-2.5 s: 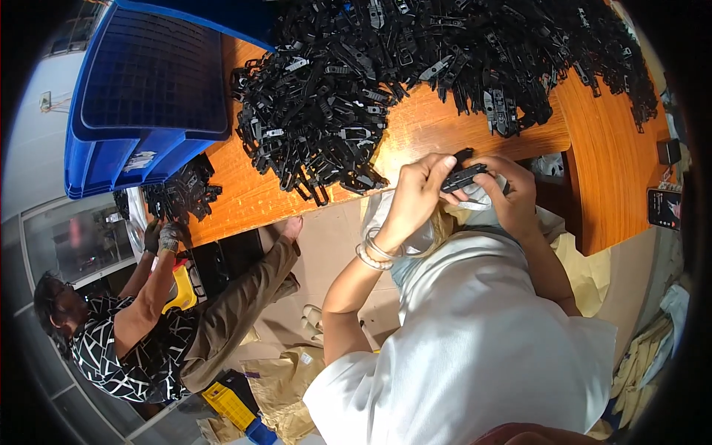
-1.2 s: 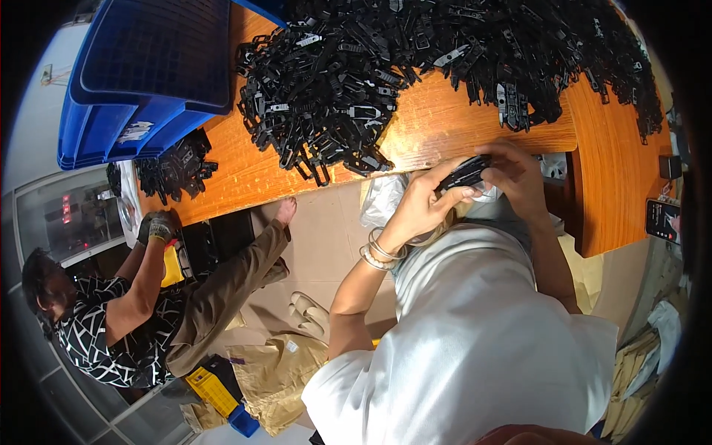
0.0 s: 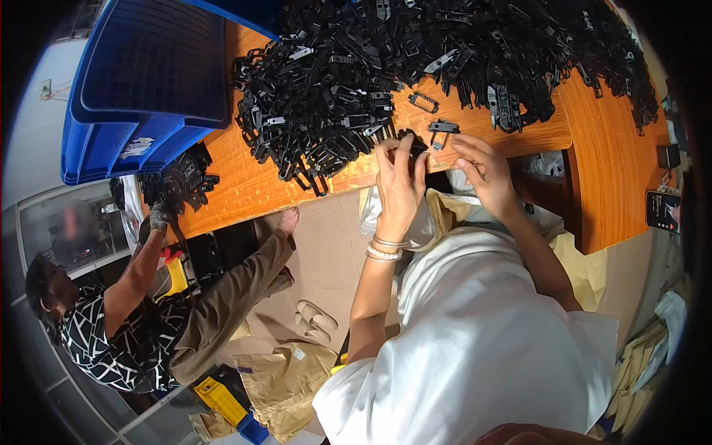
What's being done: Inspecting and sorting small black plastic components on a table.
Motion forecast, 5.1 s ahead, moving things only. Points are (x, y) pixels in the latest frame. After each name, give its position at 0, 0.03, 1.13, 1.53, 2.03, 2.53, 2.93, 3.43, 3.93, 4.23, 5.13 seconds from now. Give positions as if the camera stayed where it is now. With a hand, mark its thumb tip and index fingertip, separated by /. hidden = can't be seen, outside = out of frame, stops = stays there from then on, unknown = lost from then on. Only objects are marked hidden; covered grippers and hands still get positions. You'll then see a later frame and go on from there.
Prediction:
black plastic buckle assembly: (414, 144) (415, 143) (450, 127) (479, 138) (518, 138) (508, 132) (505, 130) (480, 128) (463, 135) (473, 123) (498, 140)
left hand: (421, 155)/(409, 135) (423, 152)/(412, 133) (463, 142)/(453, 116) (482, 153)/(478, 128) (450, 86)/(447, 78) (430, 84)/(425, 78) (431, 92)/(426, 87) (461, 107)/(463, 130) (476, 138)/(477, 136) (464, 117)/(463, 112) (317, 10)/(317, 13)
right hand: (462, 161)/(454, 146) (463, 160)/(455, 145) (563, 90)/(566, 86) (507, 145)/(502, 137) (528, 149)/(524, 140) (522, 145)/(515, 136) (519, 143)/(512, 139) (499, 130)/(494, 126) (488, 140)/(483, 131) (496, 126)/(486, 118) (516, 143)/(508, 134)

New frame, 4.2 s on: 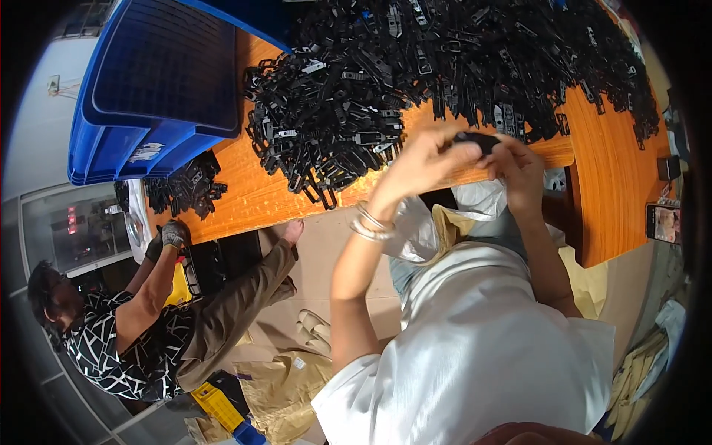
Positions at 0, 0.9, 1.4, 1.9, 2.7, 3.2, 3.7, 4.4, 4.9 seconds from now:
black plastic buckle assembly: (478, 142) (501, 158) (482, 159) (471, 183) hidden hidden hidden hidden hidden
black plastic lever strip: hidden hidden (426, 119) (463, 168) hidden hidden hidden hidden hidden
black plastic buckle assembly: (449, 151) (449, 151) (449, 151) (449, 151) (449, 150) (438, 128) (467, 151) (483, 175) (518, 150)
small black plastic clip: (562, 123) (562, 123) (562, 123) (562, 123) (562, 123) (561, 124) (506, 147) hidden hidden
left hand: (470, 138)/(469, 132) (328, 25)/(327, 28) (429, 120)/(438, 96) (465, 196)/(460, 162) (438, 151)/(440, 138) (441, 133)/(424, 118) (469, 163)/(471, 135) (475, 160)/(485, 155) (460, 115)/(454, 114)
right hand: (500, 146)/(490, 137) (519, 161)/(511, 152) (506, 161)/(496, 151) (492, 186)/(488, 157) (488, 200)/(487, 187) (563, 131)/(566, 126) (517, 158)/(512, 151) (497, 189)/(494, 178) (532, 162)/(531, 150)

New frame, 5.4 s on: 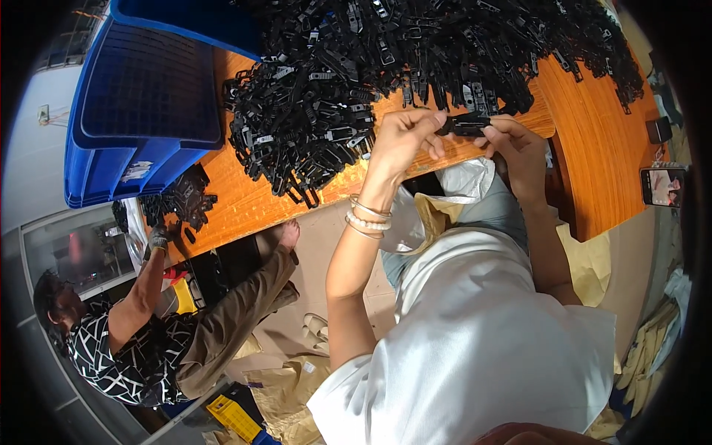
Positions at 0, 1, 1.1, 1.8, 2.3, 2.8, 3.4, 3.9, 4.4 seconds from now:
black plastic buckle assembly: (469, 125) (462, 125) (461, 132) (459, 134) (435, 156) (443, 175) hidden hidden hidden
black plastic lever strip: hidden hidden hidden (360, 75) (425, 142) hidden hidden hidden hidden
black plastic buckle assembly: (419, 120) (419, 120) (419, 120) (419, 120) (419, 120) (419, 120) (421, 114) (435, 116) (455, 127)
left hand: (439, 113)/(444, 130) (333, 43)/(332, 42) (308, 38)/(305, 38) (355, 68)/(351, 76) (431, 168)/(421, 137) (443, 192)/(438, 172) (415, 126)/(411, 122) (430, 132)/(426, 125) (454, 143)/(448, 122)
right hand: (490, 128)/(483, 126) (481, 132)/(473, 120) (482, 137)/(474, 126) (481, 137)/(472, 122) (455, 163)/(446, 142) (464, 175)/(456, 161) (544, 94)/(544, 92) (564, 81)/(566, 81) (538, 97)/(539, 88)

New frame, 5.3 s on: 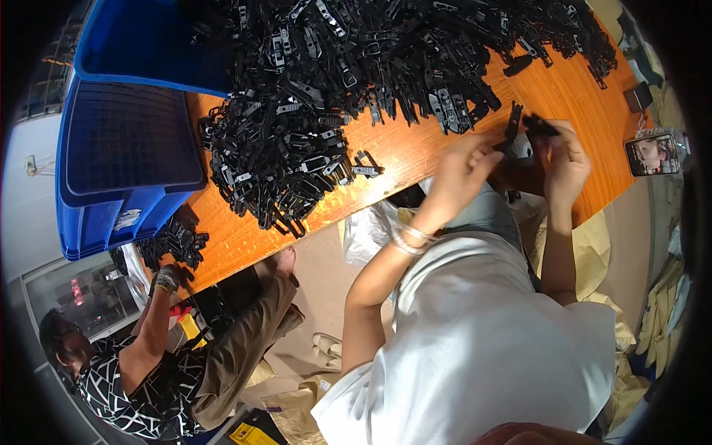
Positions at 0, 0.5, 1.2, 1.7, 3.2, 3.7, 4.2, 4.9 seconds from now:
black plastic buckle assembly: (541, 127) (532, 141) (490, 146) (525, 134) (492, 122) (454, 155) (433, 187) hidden
black plastic buckle assembly: (366, 166) (366, 166) (366, 166) (366, 166) (366, 166) (366, 166) (366, 162) (369, 125)
left hand: (497, 160)/(491, 137) (505, 149)/(496, 137) (494, 157)/(492, 142) (546, 139)/(540, 145) (462, 135)/(467, 104) (455, 171)/(446, 140) (380, 185)/(374, 167) (382, 120)/(375, 128)
right hand: (545, 139)/(538, 130) (549, 138)/(540, 141) (513, 151)/(510, 152) (549, 149)/(544, 135) (512, 125)/(504, 111) (477, 155)/(466, 129) (457, 182)/(446, 173) (495, 108)/(494, 101)

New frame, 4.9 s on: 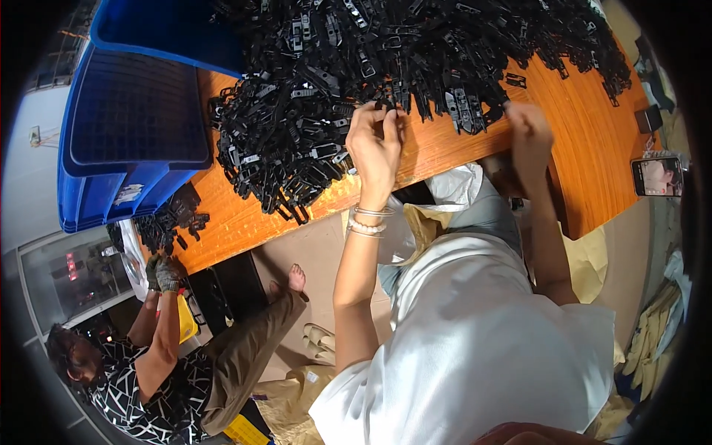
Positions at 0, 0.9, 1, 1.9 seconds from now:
black plastic buckle assembly: (385, 116) (502, 142) (509, 141) (532, 115)
left hand: (399, 113)/(390, 120) (489, 143)/(489, 127) (493, 138)/(497, 127) (484, 93)/(483, 90)
right hand: (511, 113)/(511, 105) (510, 152)/(507, 138) (519, 149)/(517, 135) (550, 120)/(541, 116)

